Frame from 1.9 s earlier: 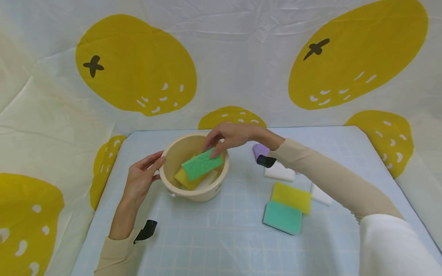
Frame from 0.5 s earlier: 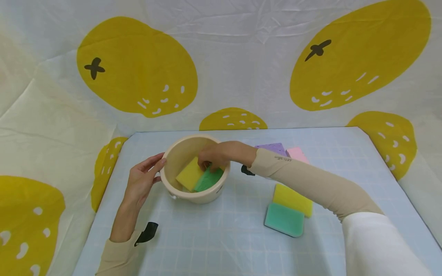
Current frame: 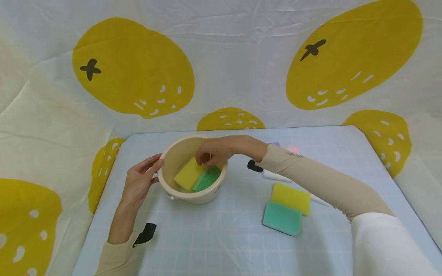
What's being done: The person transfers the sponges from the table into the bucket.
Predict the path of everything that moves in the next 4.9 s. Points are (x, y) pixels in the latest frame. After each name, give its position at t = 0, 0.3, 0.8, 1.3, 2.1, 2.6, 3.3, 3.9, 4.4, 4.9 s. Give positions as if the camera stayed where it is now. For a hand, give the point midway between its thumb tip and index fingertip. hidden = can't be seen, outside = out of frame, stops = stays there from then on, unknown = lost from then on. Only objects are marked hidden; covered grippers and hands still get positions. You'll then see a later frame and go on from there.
teal scouring sponge: (282, 219) (282, 219) (282, 219) (282, 219) (282, 219) (282, 219) (282, 219) (283, 221) (272, 215) (265, 205)
right hand: (201, 169) (205, 163) (221, 156) (240, 160) (262, 184) (267, 199) (271, 215) (271, 217) (269, 203) (266, 191)

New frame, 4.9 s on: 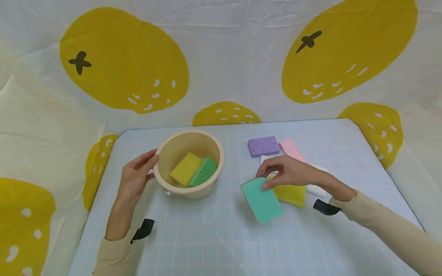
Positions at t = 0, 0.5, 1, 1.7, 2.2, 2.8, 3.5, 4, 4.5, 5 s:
teal scouring sponge: (262, 199) (251, 186) (235, 172) (210, 155) (196, 152) (184, 156) (180, 164) stops
right hand: (262, 185) (254, 171) (239, 156) (217, 141) (204, 138) (190, 143) (182, 152) (186, 156) (191, 150) (203, 148)

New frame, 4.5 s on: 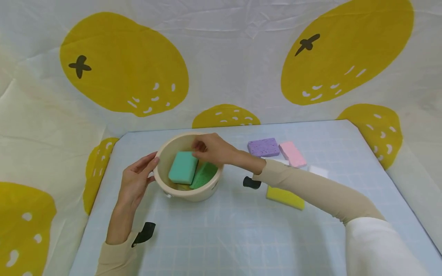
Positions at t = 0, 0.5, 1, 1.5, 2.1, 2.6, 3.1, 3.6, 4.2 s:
right hand: (191, 153) (203, 150) (219, 149) (236, 149) (256, 157) (271, 166) (280, 179) (282, 188) (283, 185)

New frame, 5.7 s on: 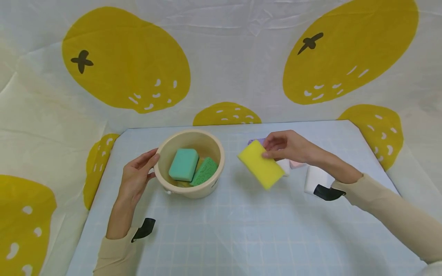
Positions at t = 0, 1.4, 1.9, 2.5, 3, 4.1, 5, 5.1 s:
yellow sponge: (261, 164) (210, 148) (194, 154) (184, 161) (184, 165) stops
right hand: (263, 154) (213, 137) (197, 143) (186, 152) (187, 156) (216, 134) (254, 138) (257, 140)

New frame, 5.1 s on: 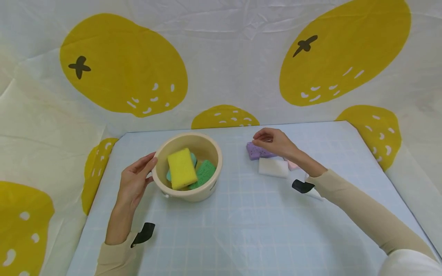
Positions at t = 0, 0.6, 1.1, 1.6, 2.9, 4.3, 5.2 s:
white foam sponge: (274, 168) (274, 168) (274, 168) (274, 169) (254, 154) (202, 143) (201, 153)
right hand: (254, 142) (268, 154) (272, 163) (272, 165) (260, 149) (206, 136) (197, 145)

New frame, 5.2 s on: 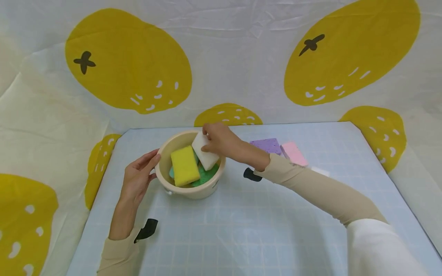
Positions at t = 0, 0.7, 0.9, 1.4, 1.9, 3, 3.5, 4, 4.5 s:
right hand: (201, 143) (206, 150) (207, 149) (220, 141) (239, 137) (284, 144) (300, 151) (315, 160) (324, 170)

